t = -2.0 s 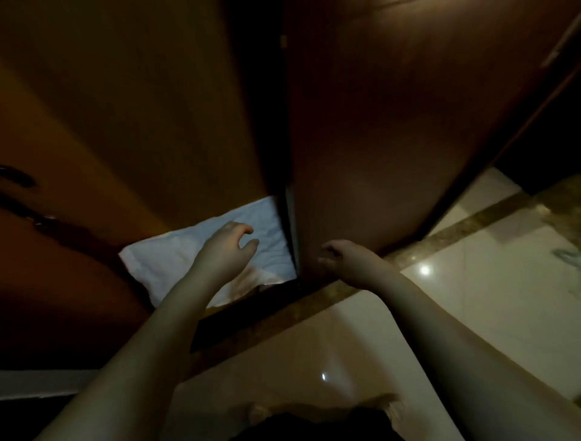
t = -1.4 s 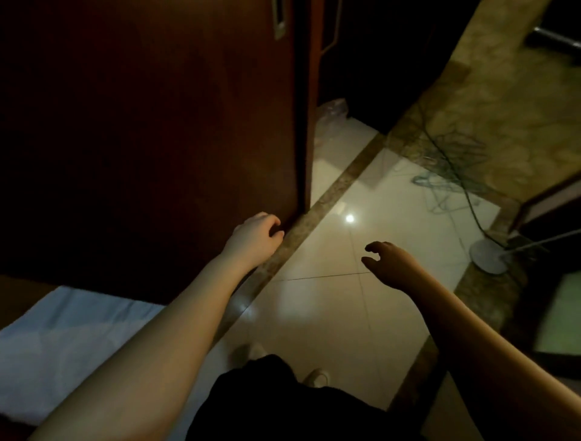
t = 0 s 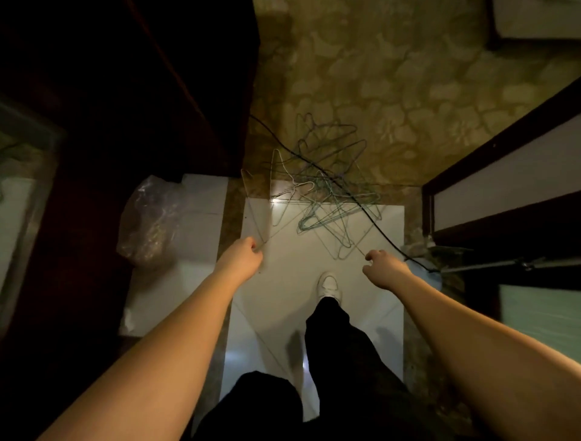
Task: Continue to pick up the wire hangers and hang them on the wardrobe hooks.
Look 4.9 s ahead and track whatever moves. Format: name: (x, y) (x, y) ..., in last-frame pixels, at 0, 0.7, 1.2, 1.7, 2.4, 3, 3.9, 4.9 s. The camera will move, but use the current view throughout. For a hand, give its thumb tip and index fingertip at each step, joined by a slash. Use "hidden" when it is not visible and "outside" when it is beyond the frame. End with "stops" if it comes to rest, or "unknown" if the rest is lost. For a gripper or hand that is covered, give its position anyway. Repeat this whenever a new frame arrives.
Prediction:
bunch of wire hangers: (334, 207) (334, 207) (334, 207) (334, 215) (338, 201) (329, 187) (319, 186) (310, 187)
left hand: (257, 251)/(255, 251) (296, 221)/(295, 223) (319, 214)/(315, 214) (323, 214)/(318, 217) (333, 192)/(337, 194) (325, 183)/(328, 181) (317, 154)/(328, 172) (309, 173)/(310, 176)
right hand: (366, 265)/(366, 257) (354, 230)/(356, 228) (336, 202)/(348, 186) (336, 207)/(345, 200) (345, 184)/(347, 187) (354, 155)/(352, 163) (326, 164)/(322, 162) (335, 177)/(336, 177)

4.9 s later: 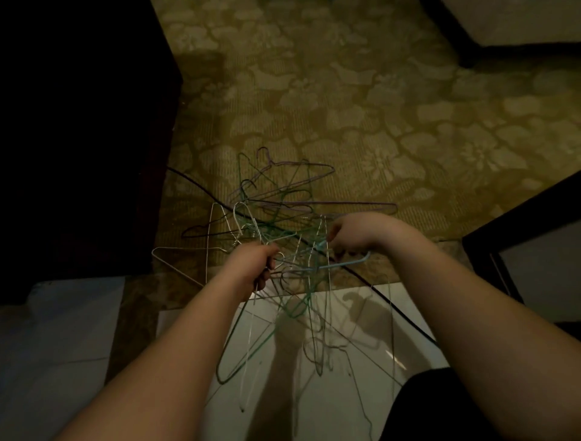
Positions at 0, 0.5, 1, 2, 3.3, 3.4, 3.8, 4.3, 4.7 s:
bunch of wire hangers: (281, 277) (334, 256) (320, 256) (243, 265) (194, 294) (185, 286) (189, 261) (197, 267) (172, 264)
left hand: (274, 248)/(278, 254) (333, 215)/(335, 227) (329, 237)/(333, 245) (272, 227)/(255, 246) (207, 293)/(203, 300) (201, 286)/(205, 292) (187, 263)/(191, 266) (216, 261)/(223, 255) (191, 246)/(179, 259)
right hand: (334, 250)/(334, 249) (371, 215)/(367, 221) (371, 176)/(375, 165) (326, 201)/(325, 193) (267, 219)/(264, 219) (278, 211)/(274, 210) (301, 208)/(299, 214) (275, 199)/(269, 199) (275, 205)/(269, 203)

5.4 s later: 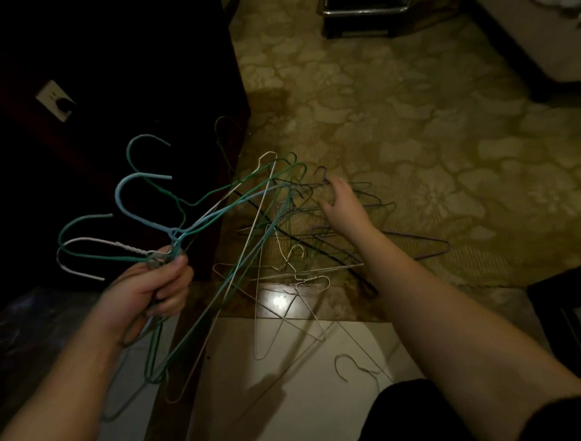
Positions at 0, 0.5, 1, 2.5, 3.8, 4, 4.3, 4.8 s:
bunch of wire hangers: (195, 259) (190, 260) (222, 260) hidden hidden hidden hidden hidden
thin dark green wire hanger: (350, 205) (346, 185) (369, 160) hidden hidden hidden hidden hidden
left hand: (188, 260)/(174, 276) (178, 269)/(165, 283) (213, 275)/(213, 277) unknown
right hand: (319, 199)/(326, 175) (330, 171)/(328, 167) (347, 166)/(349, 165) unknown

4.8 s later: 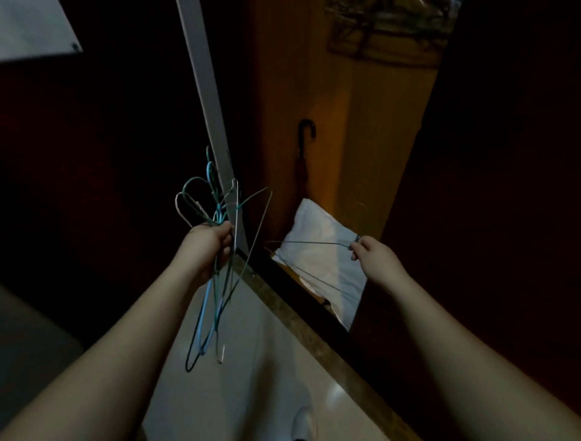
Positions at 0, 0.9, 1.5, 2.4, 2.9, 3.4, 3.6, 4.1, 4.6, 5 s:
bunch of wire hangers: (213, 264) (247, 87) (270, 29) (281, 26) (278, 30) (265, 41) (252, 47) (248, 71) (246, 83) (247, 92)
thin dark green wire hanger: (336, 259) (358, 105) (398, 34) outside outside outside outside stops
green wire hanger: (231, 255) (246, 102) (268, 41) (277, 37) (275, 41) (266, 46) (257, 46) (249, 74) (250, 85) (257, 92)
left hand: (228, 223)/(233, 228) (256, 57)/(257, 59) outside outside outside/(288, 1) (274, 8)/(279, 11) (265, 18)/(269, 22) (261, 51)/(262, 56) (261, 69)/(259, 72) (258, 78)/(257, 81)
right hand: (354, 241)/(352, 254) (341, 68)/(343, 74) outside outside outside outside outside (256, 48)/(263, 65) (251, 71)/(251, 82) (273, 77)/(273, 88)

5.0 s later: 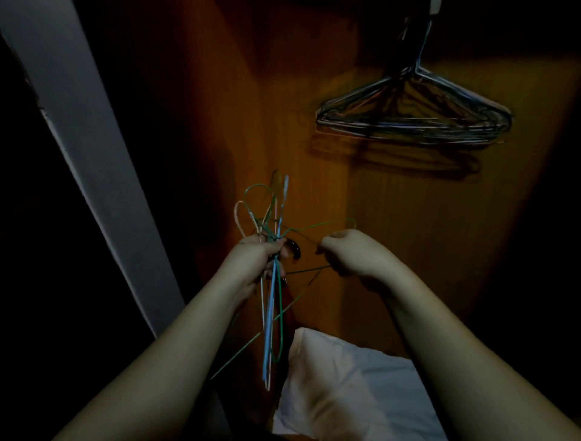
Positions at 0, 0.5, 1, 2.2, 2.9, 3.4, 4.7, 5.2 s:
bunch of wire hangers: (271, 273) (267, 263) (271, 257) (310, 257) (323, 255) (325, 251) (331, 264) (339, 282)
green wire hanger: (290, 268) (304, 254) (298, 263) (336, 252) (345, 242) (349, 242) (354, 264) (354, 268)
left hand: (282, 243)/(285, 249) (286, 234)/(283, 244) (273, 245)/(268, 245) (310, 243)/(303, 249) (321, 247)/(315, 250) (320, 238)/(319, 239) (326, 252)/(324, 260) (331, 271)/(329, 275)
right hand: (320, 241)/(318, 256) (332, 250)/(330, 260) (360, 252)/(347, 255) (360, 267)/(346, 267) (339, 296)/(334, 304) (349, 310)/(343, 311) (364, 320)/(356, 325) (360, 326)/(354, 331)

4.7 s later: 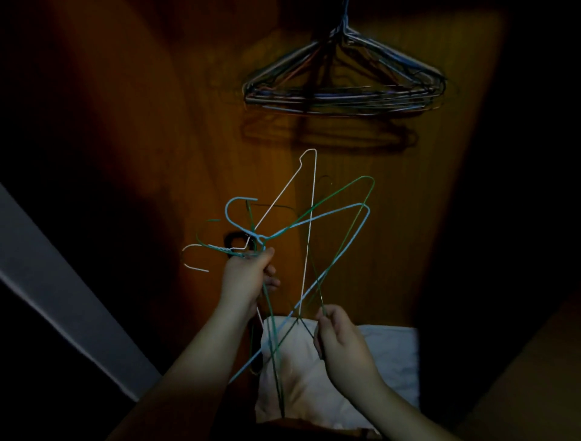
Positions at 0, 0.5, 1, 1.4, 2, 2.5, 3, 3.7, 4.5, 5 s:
bunch of wire hangers: (280, 259) (289, 277) (284, 276) (283, 282) (270, 293) (266, 300) (268, 294) (266, 283) (296, 309) (274, 311)
green wire hanger: (304, 255) (305, 259) (307, 258) (304, 259) (297, 269) (295, 275) (312, 282) (381, 260) (369, 219) (351, 211)
left hand: (272, 247)/(271, 256) (281, 266)/(278, 271) (296, 256)/(296, 255) (289, 260)/(292, 255) (283, 270)/(285, 262) (266, 278)/(278, 259) (265, 262)/(266, 254) (243, 256)/(244, 259) (309, 272)/(318, 274) (284, 269)/(296, 265)
right hand: (319, 314)/(312, 322) (317, 322)/(310, 328) (308, 298)/(305, 311) (285, 292)/(287, 303) (278, 254)/(288, 246) (284, 252)/(288, 249) (306, 253)/(334, 261) (398, 229)/(422, 240) (378, 159)/(376, 178) (362, 155)/(355, 174)

